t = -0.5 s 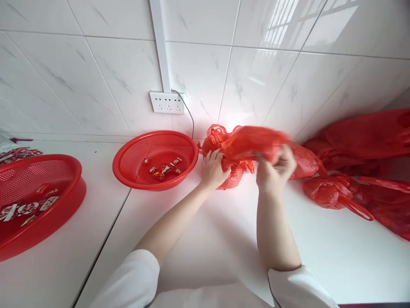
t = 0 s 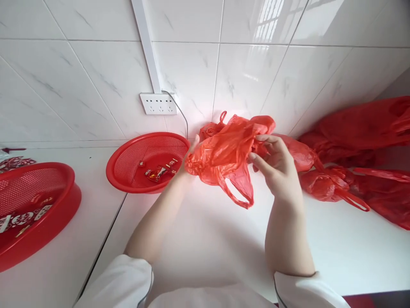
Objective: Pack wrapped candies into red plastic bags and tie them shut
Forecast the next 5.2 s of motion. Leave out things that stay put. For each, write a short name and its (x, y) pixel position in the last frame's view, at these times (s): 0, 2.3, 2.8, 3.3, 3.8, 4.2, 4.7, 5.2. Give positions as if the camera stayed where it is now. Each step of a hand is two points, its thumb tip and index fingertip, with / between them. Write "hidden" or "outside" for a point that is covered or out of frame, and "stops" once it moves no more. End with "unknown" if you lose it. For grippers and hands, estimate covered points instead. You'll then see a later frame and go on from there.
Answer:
red plastic bag: (225, 154) (197, 222) (196, 230) (192, 222) (184, 226) stops
red plastic colander basket: (149, 163) (149, 163) (149, 163) (149, 163) (148, 161) (154, 147) (175, 148) (168, 149)
red and gold patterned candy: hidden hidden hidden hidden hidden (176, 168) (194, 175) (189, 181)
left hand: (208, 146)/(210, 148) (187, 222)/(187, 217) (178, 238)/(189, 231) (173, 242)/(182, 210) (157, 189)/(160, 186) (164, 200)/(169, 193) (171, 204)/(179, 198) (167, 200)/(174, 196)

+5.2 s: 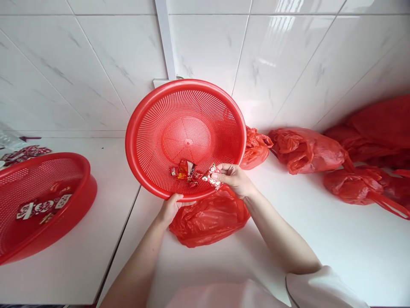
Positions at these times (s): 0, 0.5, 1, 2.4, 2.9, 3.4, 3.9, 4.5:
red plastic colander basket: (186, 140) (188, 139) (192, 142) (194, 140) (201, 140) (203, 141) (198, 139) (201, 138)
red and gold patterned candy: (212, 176) (218, 217) stops
red square candy packet: hidden hidden hidden (195, 181) (195, 181) (195, 181) (195, 181) (207, 177)
left hand: (184, 194)/(191, 190) (186, 195)/(193, 188) (188, 195)/(195, 190) (189, 197)/(196, 192) stops
right hand: (213, 176)/(211, 174) (210, 183)/(211, 186) (207, 192)/(199, 190) (210, 190)/(201, 186) (213, 187)/(202, 186) (213, 187)/(202, 186) (210, 188)/(212, 191) (213, 179)/(209, 177)

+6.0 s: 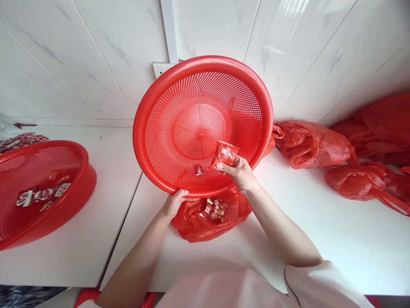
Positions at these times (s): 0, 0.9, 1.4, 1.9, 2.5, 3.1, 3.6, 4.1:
red plastic colander basket: (203, 128) (203, 129) (202, 128) (200, 128) (198, 128) (211, 132) (189, 124) (173, 120)
red square candy packet: (225, 157) (224, 164) (219, 166) (218, 171) (217, 185) (221, 213) stops
small dark red candy: (199, 170) (199, 170) (199, 170) (199, 170) (199, 170) (204, 179) (206, 180) hidden
left hand: (189, 190)/(198, 186) (189, 190)/(198, 187) (189, 190)/(197, 186) (188, 189)/(197, 186) (188, 189)/(197, 186) (193, 193)/(201, 188) (185, 187)/(193, 183) (177, 183)/(184, 182)
right hand: (217, 165)/(218, 158) (215, 168)/(213, 164) (222, 157)/(214, 162) (224, 156)/(216, 167) (213, 170)/(210, 171) (204, 183)/(198, 173) (208, 184)/(205, 177) (223, 176)/(213, 164)

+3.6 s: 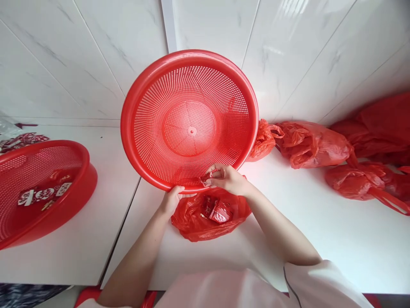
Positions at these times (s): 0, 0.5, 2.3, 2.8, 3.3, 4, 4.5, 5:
red plastic bag: (209, 216) (209, 216) (209, 216) (209, 216) (215, 219) (213, 207) (221, 225) (217, 221)
red plastic colander basket: (190, 123) (173, 120) hidden (25, 211) outside stops
left hand: (186, 186)/(193, 182) (178, 182)/(184, 181) unknown
right hand: (208, 183)/(205, 176) (223, 175)/(213, 163) (149, 250)/(150, 224) (99, 217)/(104, 180) (175, 234)/(161, 231) (282, 174)/(281, 153) (250, 182)/(237, 174) (241, 176)/(243, 171)

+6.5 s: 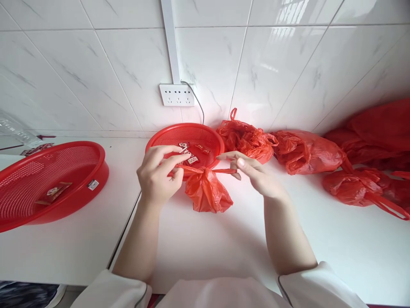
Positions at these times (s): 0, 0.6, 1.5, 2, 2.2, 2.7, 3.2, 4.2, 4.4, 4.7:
red plastic bag: (209, 189) (230, 204) (338, 189) (347, 194) stops
red plastic bag: hidden hidden hidden hidden hidden (282, 143) (289, 175) (223, 202) (214, 211) (215, 203)
left hand: (171, 166)/(189, 157) (196, 176)/(209, 165) unknown
right hand: (235, 161)/(224, 171) (254, 160)/(256, 163) (316, 171)/(312, 168) (256, 145)/(256, 140) (256, 146)/(251, 143) (321, 130)/(309, 133) outside/(363, 166) (274, 177)/(263, 159) (257, 232)/(236, 217) (217, 201)/(211, 199)

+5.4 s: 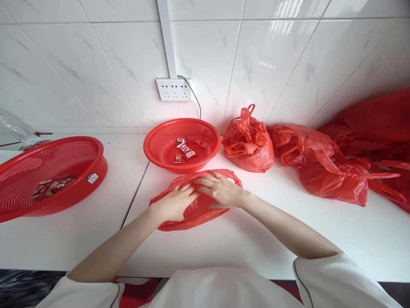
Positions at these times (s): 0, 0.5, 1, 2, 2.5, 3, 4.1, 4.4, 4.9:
red plastic colander basket: (182, 145) (182, 145) (181, 141) (191, 135) (189, 137) (195, 138) (196, 137) stops
red candy packet with white label: hidden hidden hidden (206, 174) (206, 185) (204, 206) stops
left hand: (180, 212)/(202, 199) (186, 200)/(193, 189) (181, 171)/(184, 167) (188, 181)/(193, 177) (187, 180)/(193, 174) (191, 183)/(196, 179) (191, 180)/(195, 178) (193, 182)/(193, 180) (193, 183)/(193, 181)
right hand: (207, 203)/(197, 190) (218, 207)/(208, 179) (194, 174)/(192, 171) (205, 179)/(195, 171) (204, 186)/(200, 179) (196, 175)/(191, 169) (191, 181)/(189, 170) stops

